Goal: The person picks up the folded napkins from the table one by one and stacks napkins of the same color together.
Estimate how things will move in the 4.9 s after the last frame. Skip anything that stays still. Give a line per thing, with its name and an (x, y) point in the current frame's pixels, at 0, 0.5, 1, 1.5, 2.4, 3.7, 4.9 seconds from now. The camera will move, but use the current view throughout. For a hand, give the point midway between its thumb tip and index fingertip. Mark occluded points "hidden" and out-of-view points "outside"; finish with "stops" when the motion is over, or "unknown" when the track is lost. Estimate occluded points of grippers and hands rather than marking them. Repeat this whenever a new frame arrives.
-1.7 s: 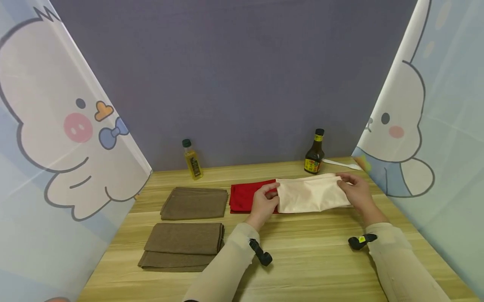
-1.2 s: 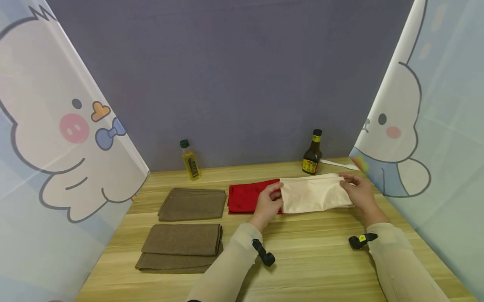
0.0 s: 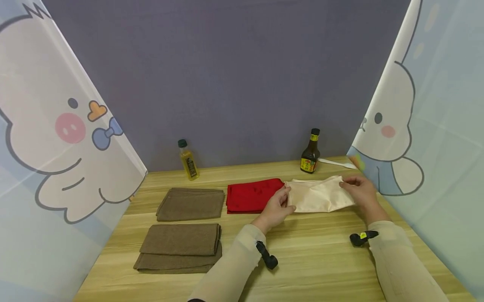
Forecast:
cream folded napkin: (318, 195) (320, 193) (323, 192) (324, 191) (325, 191) (327, 192) (330, 195)
left hand: (295, 200) (297, 200) (301, 203) (302, 205) (303, 207) (296, 202) (251, 197)
right hand: (346, 183) (352, 183) (356, 184) (359, 184) (358, 188) (360, 181) (313, 172)

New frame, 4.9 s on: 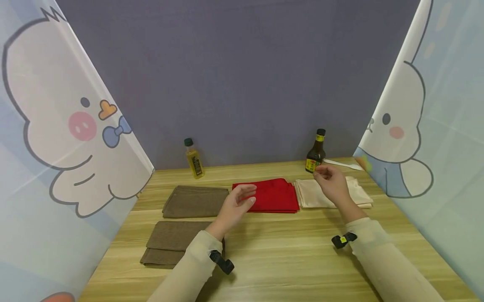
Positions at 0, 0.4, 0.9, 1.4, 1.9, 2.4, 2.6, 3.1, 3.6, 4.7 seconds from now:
brown folded napkin: (175, 242) (175, 242) (175, 242) (175, 242) (175, 242) (175, 242) (175, 242) (175, 242) (175, 242) (191, 247)
left hand: (255, 196) (234, 197) (210, 201) (189, 203) (166, 208) (160, 217) (159, 220) (159, 222) (161, 225) (172, 232)
right hand: (318, 172) (302, 174) (286, 179) (265, 188) (249, 200) (235, 209) (231, 214) (221, 222) (220, 228) (222, 232)

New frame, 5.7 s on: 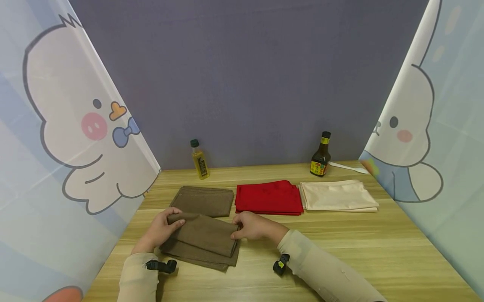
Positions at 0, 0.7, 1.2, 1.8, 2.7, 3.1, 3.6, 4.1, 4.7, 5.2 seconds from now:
brown folded napkin: (201, 240) (205, 232) (205, 226) (205, 220) (206, 212) (206, 211) (203, 208) (202, 203) (202, 199) (199, 200)
left hand: (179, 223) (180, 219) (179, 213) (177, 208) (174, 205) (175, 207) (172, 203) (170, 201) (169, 199) (164, 199)
right hand: (235, 239) (230, 226) (229, 219) (229, 212) (229, 204) (229, 206) (226, 205) (224, 203) stops

